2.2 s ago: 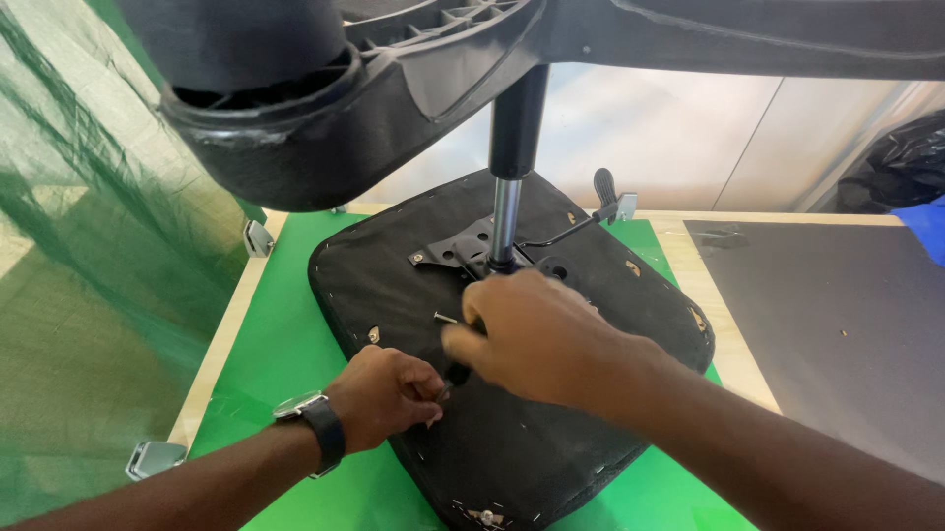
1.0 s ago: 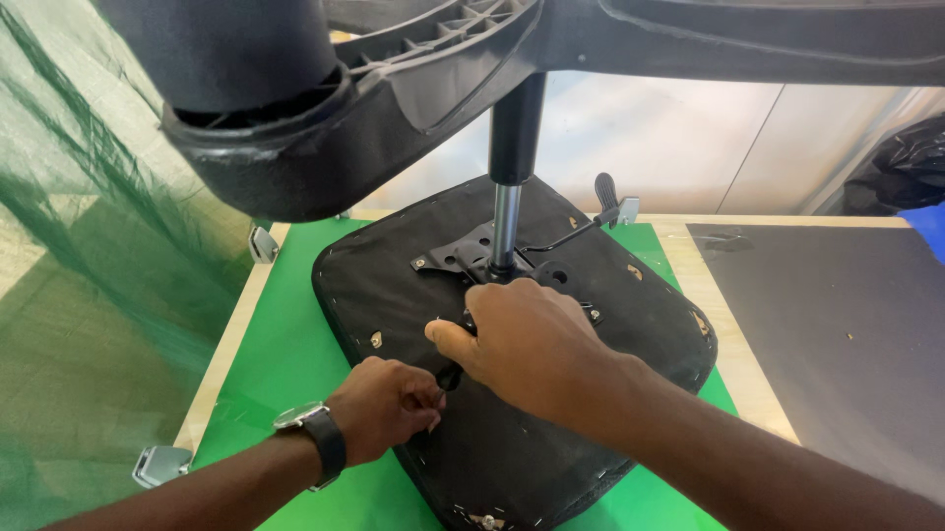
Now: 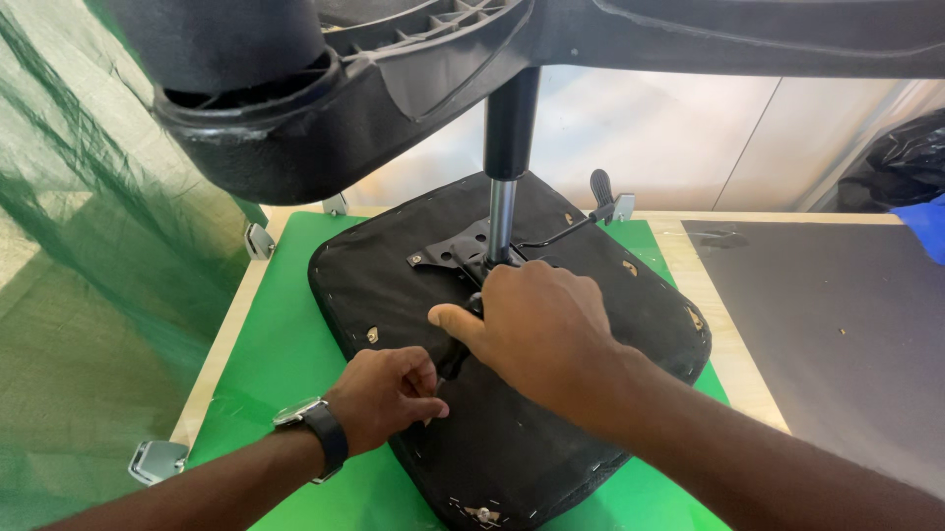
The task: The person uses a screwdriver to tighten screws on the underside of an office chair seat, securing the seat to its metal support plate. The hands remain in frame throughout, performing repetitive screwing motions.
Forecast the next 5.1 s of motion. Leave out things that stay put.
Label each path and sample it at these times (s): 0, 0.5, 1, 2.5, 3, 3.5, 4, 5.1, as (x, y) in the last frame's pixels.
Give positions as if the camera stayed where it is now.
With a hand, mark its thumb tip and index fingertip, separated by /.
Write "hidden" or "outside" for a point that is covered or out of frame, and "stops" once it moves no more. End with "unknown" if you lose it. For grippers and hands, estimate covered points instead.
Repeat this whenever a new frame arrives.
black-handled screwdriver: (456, 357) (449, 346) (434, 353) (433, 382) (437, 387) (441, 392) hidden (430, 387)
right hand: (438, 318)/(512, 339) (455, 338)/(442, 305) (427, 331)/(458, 317) (431, 367)/(462, 339) (419, 347)/(461, 368) (434, 376)/(429, 320) (430, 370)/(451, 333) (453, 410)/(418, 380)

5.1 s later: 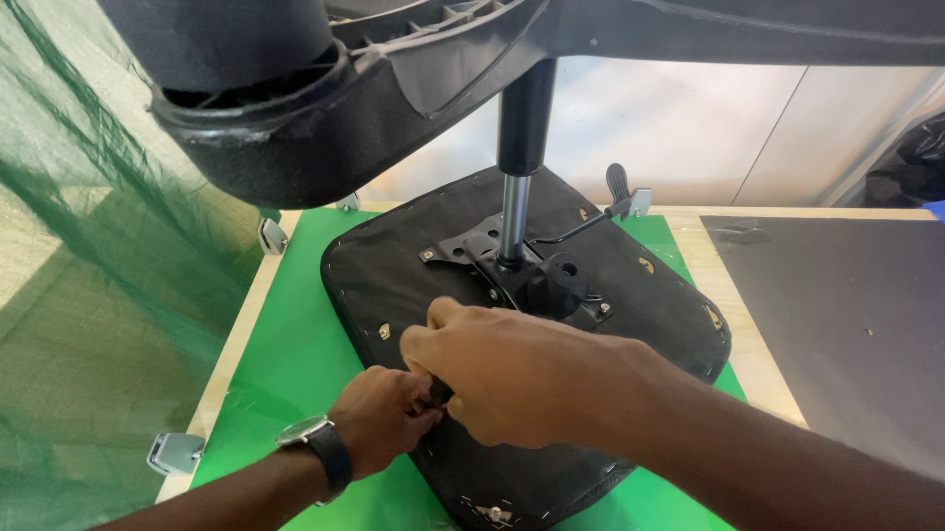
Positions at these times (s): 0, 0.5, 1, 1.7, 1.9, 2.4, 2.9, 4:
black-handled screwdriver: (440, 389) hidden hidden (437, 381) (436, 384) (457, 372) (452, 374) hidden
right hand: (463, 413)/(428, 382) (433, 394)/(461, 369) (437, 352)/(483, 365) (460, 381)/(462, 338) (430, 359)/(465, 332) (453, 322)/(485, 344) (452, 356)/(467, 349) (417, 359)/(446, 334)

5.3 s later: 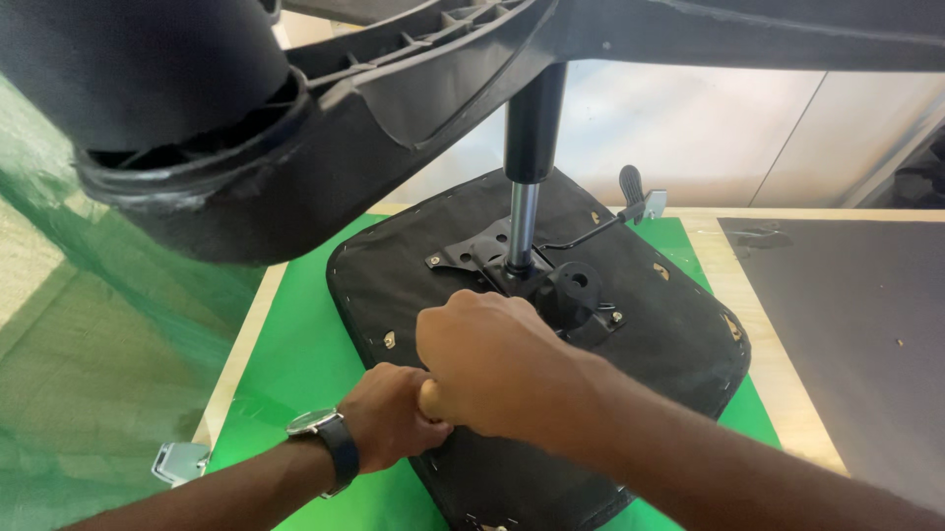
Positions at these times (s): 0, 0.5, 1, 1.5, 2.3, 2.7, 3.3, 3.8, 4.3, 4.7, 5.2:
left hand: (450, 423)/(446, 412) (432, 420)/(434, 421) (440, 415)/(437, 418) (448, 422)/(439, 428) (446, 414)/(447, 408) (441, 423)/(445, 410) (435, 417)/(434, 413) (443, 417)/(437, 415) (445, 422)/(431, 426) (456, 436)/(456, 420) (447, 418)/(431, 421)
right hand: (445, 405)/(471, 382) (424, 396)/(453, 395) (449, 425)/(444, 408) (439, 413)/(469, 389) (452, 422)/(421, 373) (438, 421)/(452, 388) (431, 406)/(451, 388) (472, 410)/(443, 383) (455, 404)/(472, 380) (451, 400)/(475, 380) (470, 426)/(434, 373)

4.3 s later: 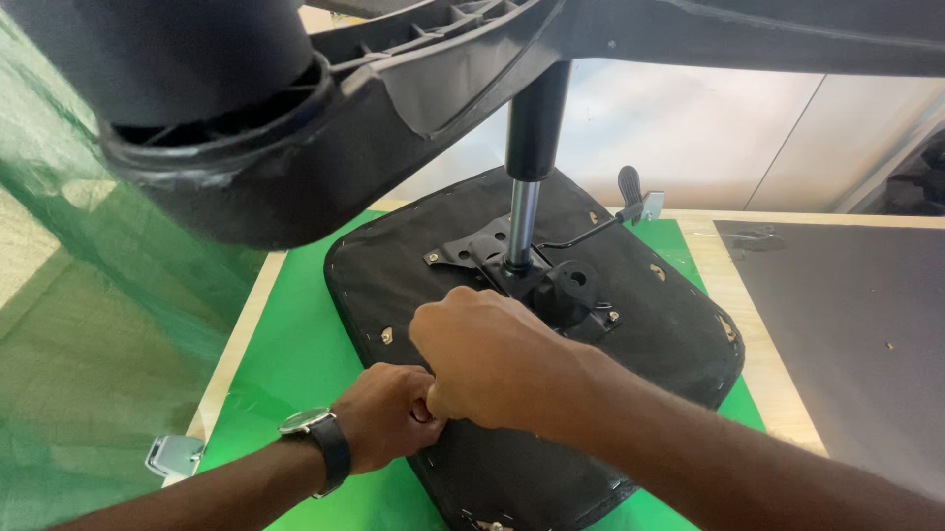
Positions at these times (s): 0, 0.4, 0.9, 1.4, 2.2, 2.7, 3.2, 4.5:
left hand: (442, 419)/(428, 423) (452, 433)/(452, 418) (444, 415)/(427, 418) (439, 424)/(441, 410) (444, 417)/(439, 408) (440, 411)/(437, 408) (438, 428)/(433, 424) (441, 428)/(438, 419)
right hand: (453, 400)/(471, 377) (449, 396)/(473, 376) (468, 422)/(433, 369) (442, 415)/(453, 383) (442, 396)/(464, 383) (456, 416)/(424, 376) (406, 390)/(423, 365) (456, 400)/(471, 371)

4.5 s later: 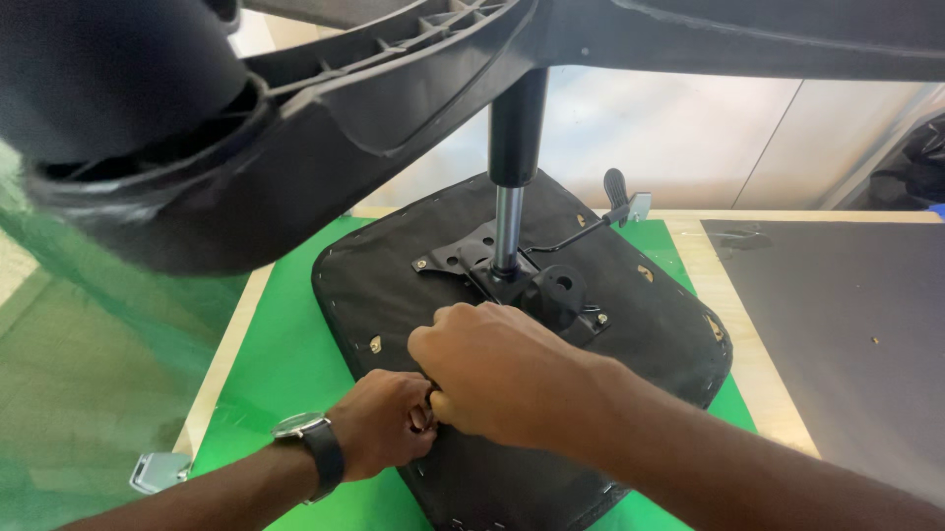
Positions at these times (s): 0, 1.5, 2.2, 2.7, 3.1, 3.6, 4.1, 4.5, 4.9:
black-handled screwdriver: (434, 388) (419, 413) hidden hidden hidden hidden hidden hidden hidden
left hand: (430, 434)/(427, 425) (432, 424)/(447, 407) (438, 432)/(442, 408) (433, 426)/(438, 412) (438, 428)/(440, 411) (426, 440)/(424, 428) (432, 433)/(437, 427) (426, 429)/(430, 420) (437, 434)/(423, 421)
right hand: (441, 407)/(456, 378) (432, 426)/(435, 401) (427, 416)/(459, 407) (421, 463)/(406, 390) (452, 447)/(434, 424) (442, 425)/(457, 392) (441, 430)/(462, 410) (472, 440)/(450, 401) (446, 446)/(453, 429)

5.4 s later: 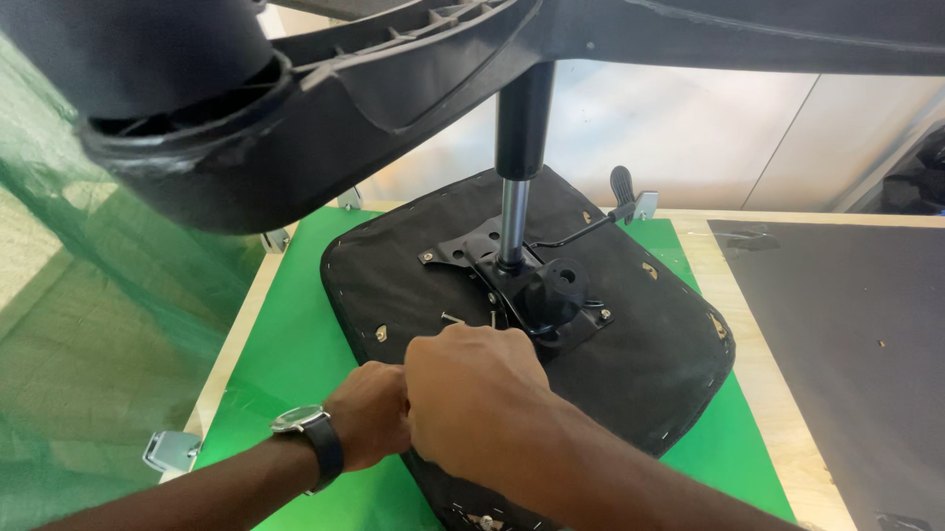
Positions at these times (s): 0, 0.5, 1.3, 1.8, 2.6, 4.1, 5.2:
left hand: (425, 411)/(423, 410) (439, 420)/(434, 413) (430, 428)/(444, 415) (428, 434)/(436, 420) (428, 419)/(437, 410) (428, 432)/(432, 415) (434, 425)/(427, 415)
right hand: (437, 432)/(452, 413) (481, 384)/(507, 415) (445, 417)/(454, 390) (435, 411)/(455, 398) (447, 412)/(478, 371) (406, 405)/(433, 404) (421, 402)/(430, 360)

